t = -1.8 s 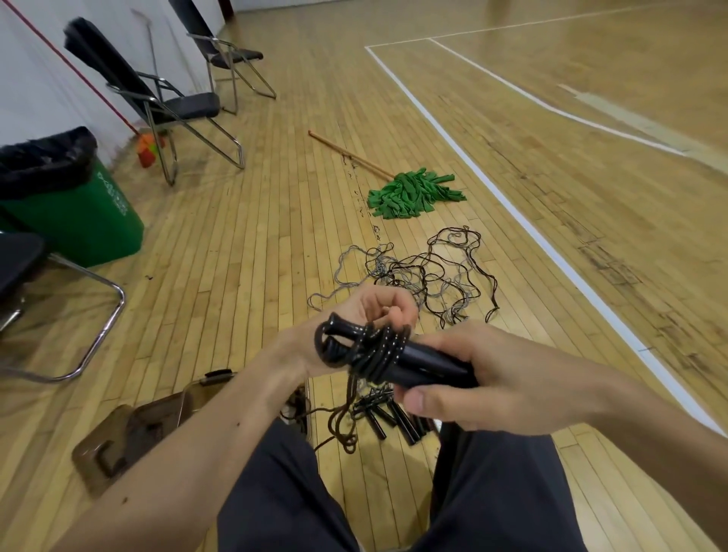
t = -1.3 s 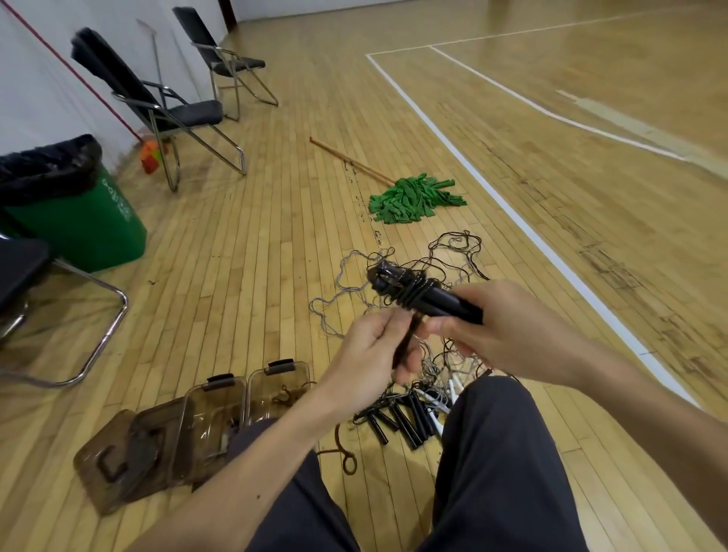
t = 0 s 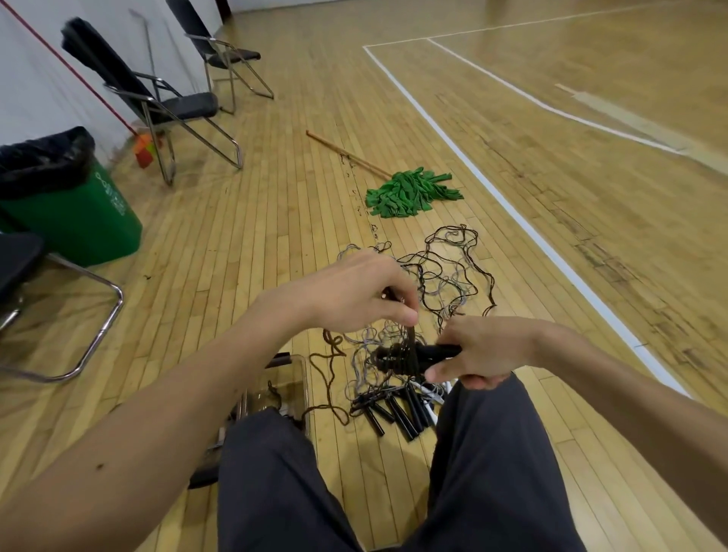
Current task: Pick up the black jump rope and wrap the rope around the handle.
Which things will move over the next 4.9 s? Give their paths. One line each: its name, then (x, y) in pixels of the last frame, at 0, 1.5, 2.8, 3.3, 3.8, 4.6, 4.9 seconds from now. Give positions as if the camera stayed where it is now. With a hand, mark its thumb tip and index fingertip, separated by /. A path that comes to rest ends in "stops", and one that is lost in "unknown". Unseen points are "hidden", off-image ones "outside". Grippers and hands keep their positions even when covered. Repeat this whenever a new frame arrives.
black jump rope: (412, 359) (394, 273) (390, 389) (386, 381) (376, 379) (384, 305) (430, 291)
left hand: (421, 316)/(418, 316) (388, 302)/(399, 338) (423, 354)/(420, 351) (422, 324)/(423, 352) (418, 307)/(389, 351) (399, 322)/(409, 356) (419, 350)/(423, 366)
right hand: (422, 374)/(459, 376) (404, 299)/(419, 318) (414, 403)/(424, 403) (419, 403)/(422, 424) (410, 405)/(417, 430) (393, 323)/(410, 352) (432, 315)/(450, 334)

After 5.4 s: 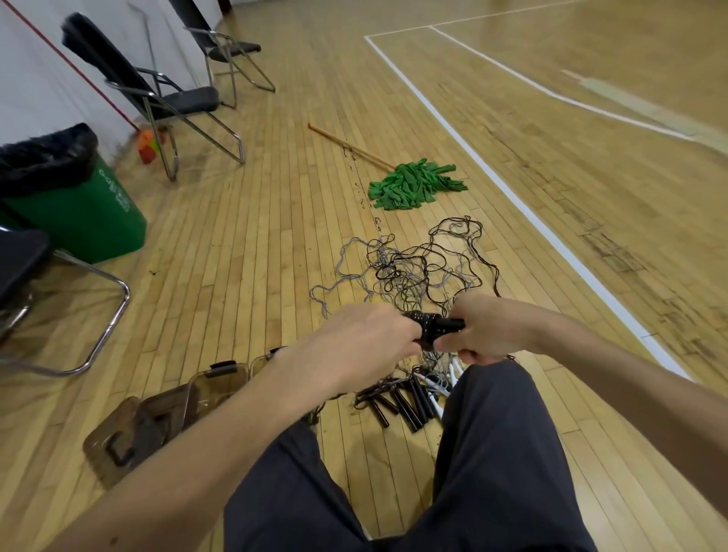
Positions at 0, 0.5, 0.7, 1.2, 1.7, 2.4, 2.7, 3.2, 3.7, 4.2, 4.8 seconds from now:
black jump rope: (430, 329) (406, 378) (400, 389) (383, 325) (387, 274) (412, 271) (413, 288) (396, 382) (386, 410) (353, 331) (356, 284)
left hand: (425, 340)/(407, 341) (433, 344)/(424, 347) (437, 345)/(434, 341) (433, 294)/(425, 308) (396, 292)/(403, 291) (420, 328)/(404, 338) (393, 312)/(399, 295) (422, 359)/(419, 352) (429, 368)/(428, 354) (393, 310)/(390, 325) (386, 280)/(385, 303)
right hand: (436, 343)/(454, 351) (424, 393)/(456, 394) (422, 402)/(467, 403) (413, 375)/(402, 375) (411, 313)/(415, 335) (427, 292)/(445, 304) (423, 306)/(441, 314) (429, 398)/(462, 400) (418, 423)/(456, 429) (386, 368)/(394, 383) (377, 329)/(388, 348)

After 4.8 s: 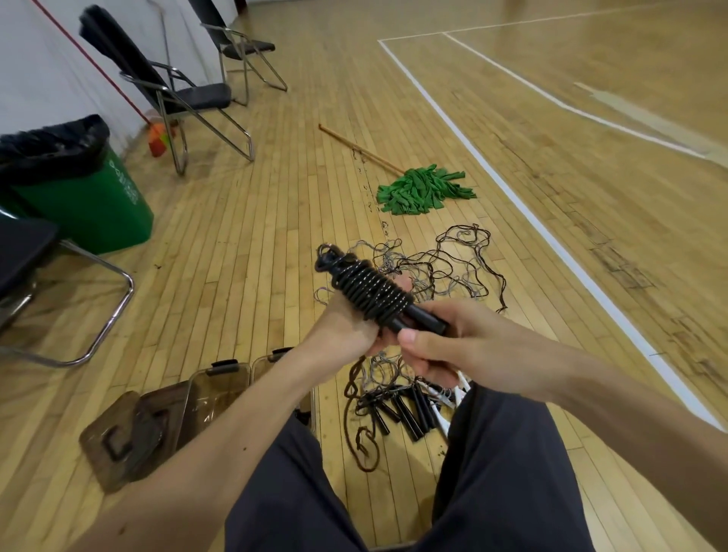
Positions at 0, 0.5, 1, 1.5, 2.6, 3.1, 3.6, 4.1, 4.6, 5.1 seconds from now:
black jump rope: (375, 294) (420, 282) (437, 334) (397, 362) (442, 277) (435, 297) (401, 376) (393, 399) (412, 305) (439, 285)
left hand: (405, 291)/(403, 314) (408, 330)/(418, 359) (430, 334)/(419, 333) (439, 337)/(439, 316) (422, 304)/(423, 330) (428, 333)/(415, 332) (457, 398)/(449, 355) (452, 401)/(446, 344) (424, 295)/(424, 322) (431, 346)/(400, 363)
right hand: (398, 343)/(409, 363) (432, 311)/(449, 326) (440, 353)/(461, 361) (437, 404)/(438, 416) (420, 343)/(446, 326) (427, 351)/(448, 337) (423, 413)/(425, 397) (395, 469)/(410, 440) (417, 336)/(411, 364) (438, 278)/(449, 313)

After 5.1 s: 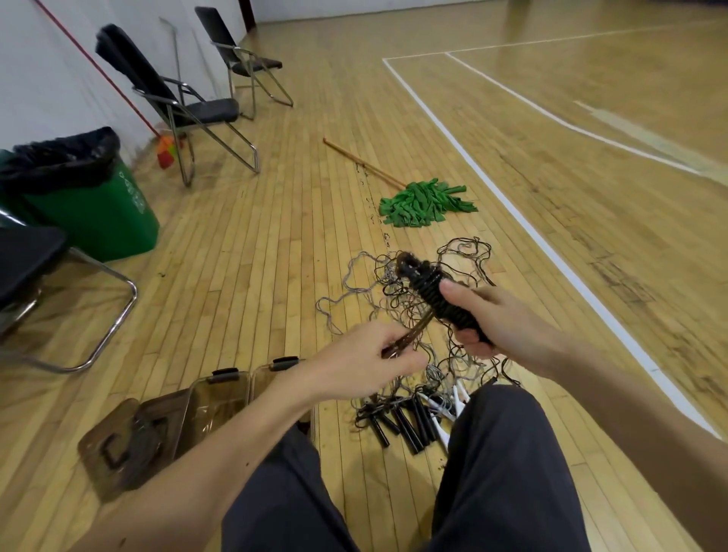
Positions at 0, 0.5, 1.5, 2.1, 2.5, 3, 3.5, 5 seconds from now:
black jump rope: (438, 294) (428, 293) (398, 418) (420, 343) (427, 318) (432, 320) (424, 411) (459, 312)
left hand: (429, 353)/(399, 369) (405, 333)/(403, 342) (421, 380)/(411, 380) (429, 326)/(447, 330) (405, 310)/(428, 324) (418, 355)/(422, 330) (424, 399)/(386, 374) (451, 364)/(451, 375)
right hand: (437, 286)/(447, 321) (421, 300)/(450, 303) (393, 422)/(428, 431) (433, 336)/(431, 374) (430, 304)/(439, 343) (427, 302)/(445, 343) (395, 381)/(442, 424) (450, 297)/(460, 334)

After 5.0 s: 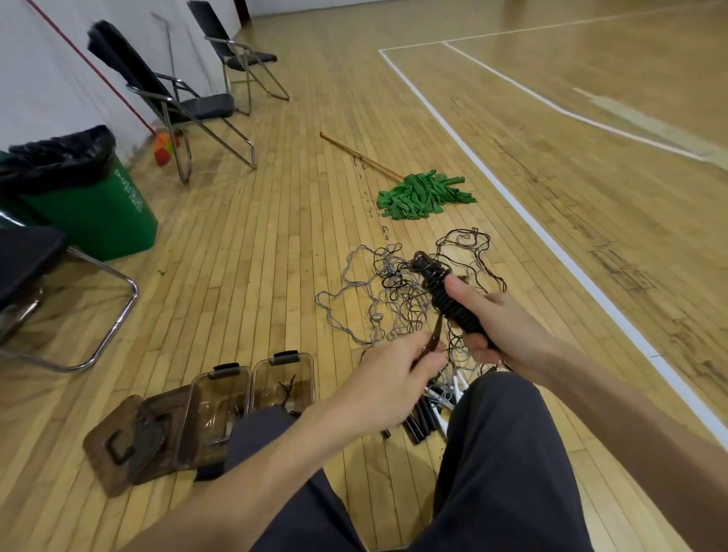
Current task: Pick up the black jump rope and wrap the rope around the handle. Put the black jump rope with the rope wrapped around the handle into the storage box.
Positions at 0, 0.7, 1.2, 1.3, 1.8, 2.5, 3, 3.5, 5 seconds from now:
black jump rope: (449, 298) (414, 390) (388, 379) (365, 350) (229, 343) (284, 428) (286, 416) (291, 432) (291, 432)
black jump rope: hidden hidden hidden hidden hidden hidden hidden (388, 393) (374, 263)
left hand: (444, 350)/(444, 362) (436, 388)/(427, 354) (396, 324)/(390, 334) (333, 291)/(354, 314) (205, 334)/(225, 345) (284, 431)/(277, 437) (272, 422)/(273, 413) (375, 387)/(374, 395) (364, 226)/(372, 249)
right hand: (441, 283)/(453, 321) (419, 321)/(419, 393) (372, 344)/(383, 400) (355, 316)/(351, 368) (210, 322)/(225, 357) (287, 430)/(285, 427) (285, 428)/(285, 433) (401, 408)/(398, 414) (370, 255)/(383, 250)

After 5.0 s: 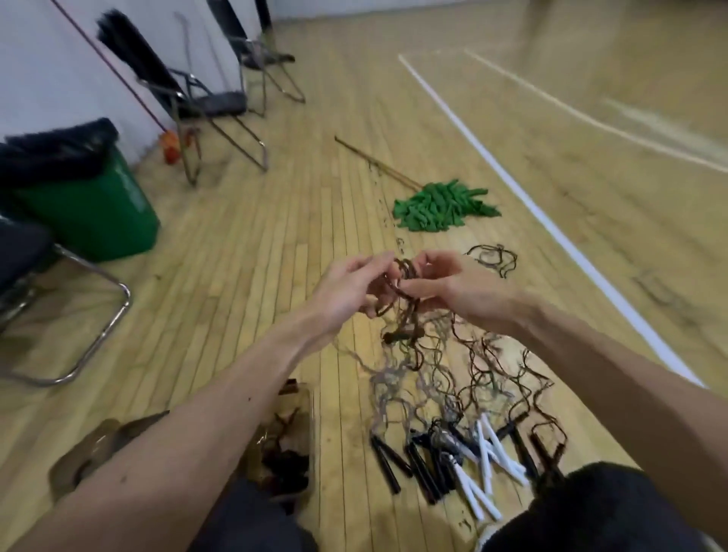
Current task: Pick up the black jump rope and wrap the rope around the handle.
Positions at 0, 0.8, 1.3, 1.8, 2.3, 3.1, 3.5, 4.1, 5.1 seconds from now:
black jump rope: (404, 302) (309, 154) (430, 156) (619, 328) (438, 372) (412, 262) (423, 302) (447, 485) (439, 302)
left hand: (393, 251)/(401, 282) outside/(373, 3) outside unknown
right hand: (398, 290)/(416, 284) outside/(475, 73) unknown

